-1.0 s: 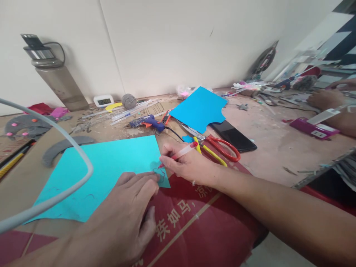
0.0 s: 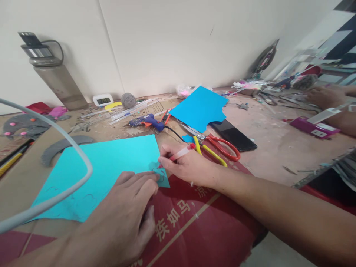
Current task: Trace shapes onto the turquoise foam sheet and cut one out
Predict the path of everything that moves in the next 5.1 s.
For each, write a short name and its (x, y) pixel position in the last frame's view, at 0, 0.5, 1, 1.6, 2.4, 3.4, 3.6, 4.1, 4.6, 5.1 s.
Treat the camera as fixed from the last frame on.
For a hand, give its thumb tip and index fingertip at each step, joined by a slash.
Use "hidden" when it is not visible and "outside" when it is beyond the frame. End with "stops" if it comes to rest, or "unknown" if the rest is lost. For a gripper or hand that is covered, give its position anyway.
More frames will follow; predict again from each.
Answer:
clear pen with red ends: (180, 154) (180, 154) (177, 155) (175, 151) (176, 153) (155, 171) (156, 170) (161, 158) (159, 178) (162, 173)
turquoise foam sheet: (102, 171) (102, 171) (102, 171) (102, 171) (102, 171) (102, 171) (102, 171) (102, 171) (102, 171) (104, 185)
left hand: (148, 206)/(158, 204) (148, 205)/(159, 203) (147, 205)/(157, 202) (134, 178)/(142, 177) (124, 188)/(135, 185) (115, 178)/(124, 176) (115, 178)/(124, 177) (109, 168)/(116, 168) (100, 160)/(104, 161) (89, 155)/(93, 157)
right hand: (160, 159)/(164, 163) (160, 158)/(165, 163) (156, 155)/(154, 156) (155, 155)/(156, 155) (155, 155)/(155, 157) (136, 182)/(133, 165) (138, 183)/(134, 163) (142, 162)/(139, 153) (137, 187)/(134, 174) (140, 176)/(136, 169)

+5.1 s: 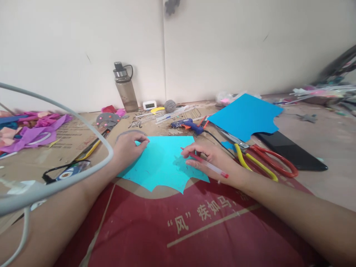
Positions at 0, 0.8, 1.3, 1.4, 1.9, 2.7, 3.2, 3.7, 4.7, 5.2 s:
clear pen with red ends: (206, 164) (221, 153) (222, 154) (220, 154) (221, 155) (211, 162) (211, 163) (210, 161) (219, 142) (217, 145)
turquoise foam sheet: (162, 162) (160, 163) (161, 163) (159, 163) (160, 163) (158, 155) stops
left hand: (149, 141)/(149, 144) (137, 127)/(139, 130) (137, 128)/(140, 130) (137, 128)/(140, 130) (138, 128)/(141, 130) (157, 144)/(159, 144) (158, 145)/(160, 146) (158, 145)/(160, 146) outside unknown
right hand: (187, 162)/(183, 157) (195, 146)/(192, 144) (195, 147)/(192, 145) (195, 147)/(192, 145) (195, 148)/(191, 145) (188, 164)/(185, 166) (189, 164)/(185, 165) (189, 163)/(185, 164) (199, 138)/(196, 147) (195, 143)/(196, 152)

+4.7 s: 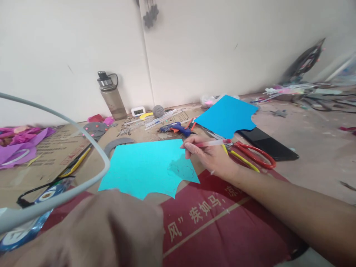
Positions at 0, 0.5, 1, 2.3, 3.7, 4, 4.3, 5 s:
clear pen with red ends: (204, 145) (203, 147) (205, 148) (203, 152) (201, 149) (199, 153) (197, 149) (194, 150)
right hand: (186, 143)/(184, 151) (183, 147)/(185, 156) (184, 147)/(184, 156) (182, 152)/(179, 155) (182, 151)/(186, 158) (180, 158)/(181, 157) (180, 156)/(184, 161) (179, 159)/(184, 164)

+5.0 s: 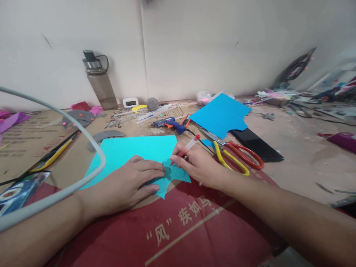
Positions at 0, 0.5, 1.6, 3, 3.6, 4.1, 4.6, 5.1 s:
clear pen with red ends: (187, 148) (186, 149) (186, 150) (185, 152) (185, 152) (185, 154) (185, 155) (191, 147)
right hand: (171, 156)/(175, 162) (170, 157)/(175, 163) (170, 160)/(174, 164) (170, 164)/(174, 168) (168, 165)/(173, 169) (168, 166)/(174, 170) (167, 168)/(173, 172) (172, 156)/(176, 162)

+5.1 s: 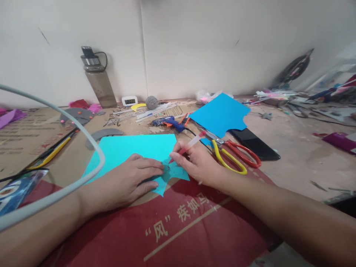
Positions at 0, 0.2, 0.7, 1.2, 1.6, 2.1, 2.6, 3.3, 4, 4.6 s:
clear pen with red ends: (189, 145) (187, 146) (185, 148) (185, 147) (184, 147) (183, 147) (182, 148) (180, 147) (177, 148) (177, 148)
right hand: (171, 155)/(174, 160) (171, 154)/(176, 160) (169, 157)/(174, 163) (169, 155)/(173, 161) (168, 155)/(172, 160) (167, 155)/(171, 160) (167, 155)/(170, 160) (165, 154)/(168, 159) (162, 156)/(166, 159) (161, 156)/(165, 160)

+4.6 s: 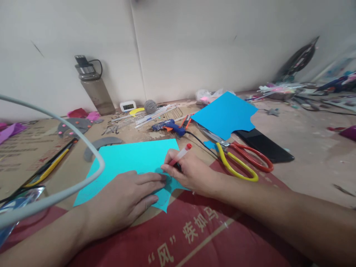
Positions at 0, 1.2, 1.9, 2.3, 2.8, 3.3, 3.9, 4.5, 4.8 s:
clear pen with red ends: (179, 156) (178, 177) (187, 159) (183, 162) (182, 162) (182, 163) (180, 161) (191, 170) (193, 176)
right hand: (162, 166)/(167, 169) (165, 171)/(163, 163) (165, 165)/(169, 169) (163, 168)/(168, 172) (164, 168)/(169, 172) (162, 170)/(166, 174) (160, 170)/(165, 173) (169, 172)/(167, 174) (170, 176)/(168, 178)

